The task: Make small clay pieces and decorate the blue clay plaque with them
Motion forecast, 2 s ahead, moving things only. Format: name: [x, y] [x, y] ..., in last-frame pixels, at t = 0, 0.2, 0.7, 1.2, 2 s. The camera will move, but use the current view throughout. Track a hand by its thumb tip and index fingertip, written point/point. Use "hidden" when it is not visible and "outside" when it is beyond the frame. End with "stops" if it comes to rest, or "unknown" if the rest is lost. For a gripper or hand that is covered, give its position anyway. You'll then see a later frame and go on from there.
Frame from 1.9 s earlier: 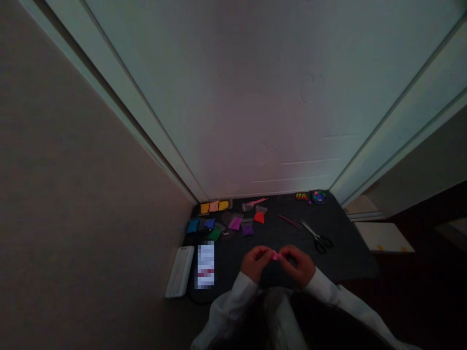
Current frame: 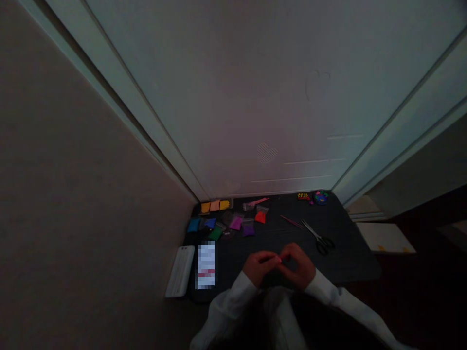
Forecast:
left hand: [279, 259]/[282, 260] [278, 257]/[281, 260] [277, 255]/[278, 254] [276, 254]/[279, 254] [273, 253]/[277, 249]

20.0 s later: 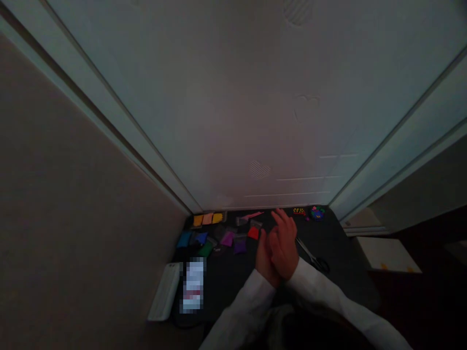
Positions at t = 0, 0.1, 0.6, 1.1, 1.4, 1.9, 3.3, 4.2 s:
small pink clay piece: hidden hidden [262, 243] [263, 248] [249, 252] [262, 246] [249, 261] [249, 263]
left hand: [266, 231]/[281, 225] [265, 233]/[281, 229] [260, 236]/[263, 233] [259, 244]/[264, 247] [250, 243]/[253, 254] [259, 247]/[258, 243] [248, 259]/[248, 256] [248, 260]/[247, 257]
right hand: [274, 235]/[272, 216] [271, 233]/[271, 214] [296, 246]/[293, 237] [285, 270]/[280, 267] [287, 267]/[281, 265] [294, 267]/[290, 264] [289, 282]/[285, 266] [289, 280]/[284, 264]

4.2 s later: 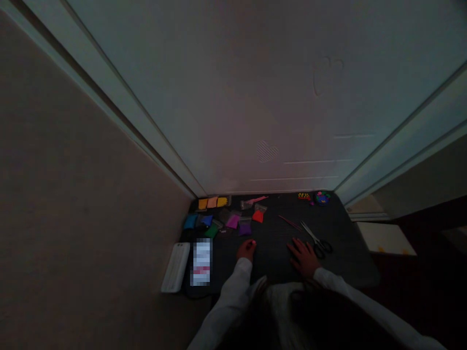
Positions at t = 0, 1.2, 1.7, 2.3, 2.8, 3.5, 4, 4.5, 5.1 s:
bag of red-orange clay: [258, 215] [258, 215] [258, 215] [264, 208] [276, 216] [285, 234] [284, 244] [279, 243] [277, 245]
left hand: [253, 240]/[252, 238] [243, 231]/[241, 229] [264, 221]/[256, 214] [265, 215]/[261, 204] [271, 225]/[269, 209] [283, 235]/[280, 225] [283, 233]/[282, 236] [277, 229]/[277, 233] [280, 229]/[278, 233]
right hand: [292, 259]/[288, 245] [292, 259]/[287, 244] [292, 261]/[285, 244] [293, 259]/[287, 243] [298, 212]/[290, 211] [307, 228]/[297, 230] [296, 247]/[285, 236] [286, 246]/[277, 237] [285, 248]/[277, 239]

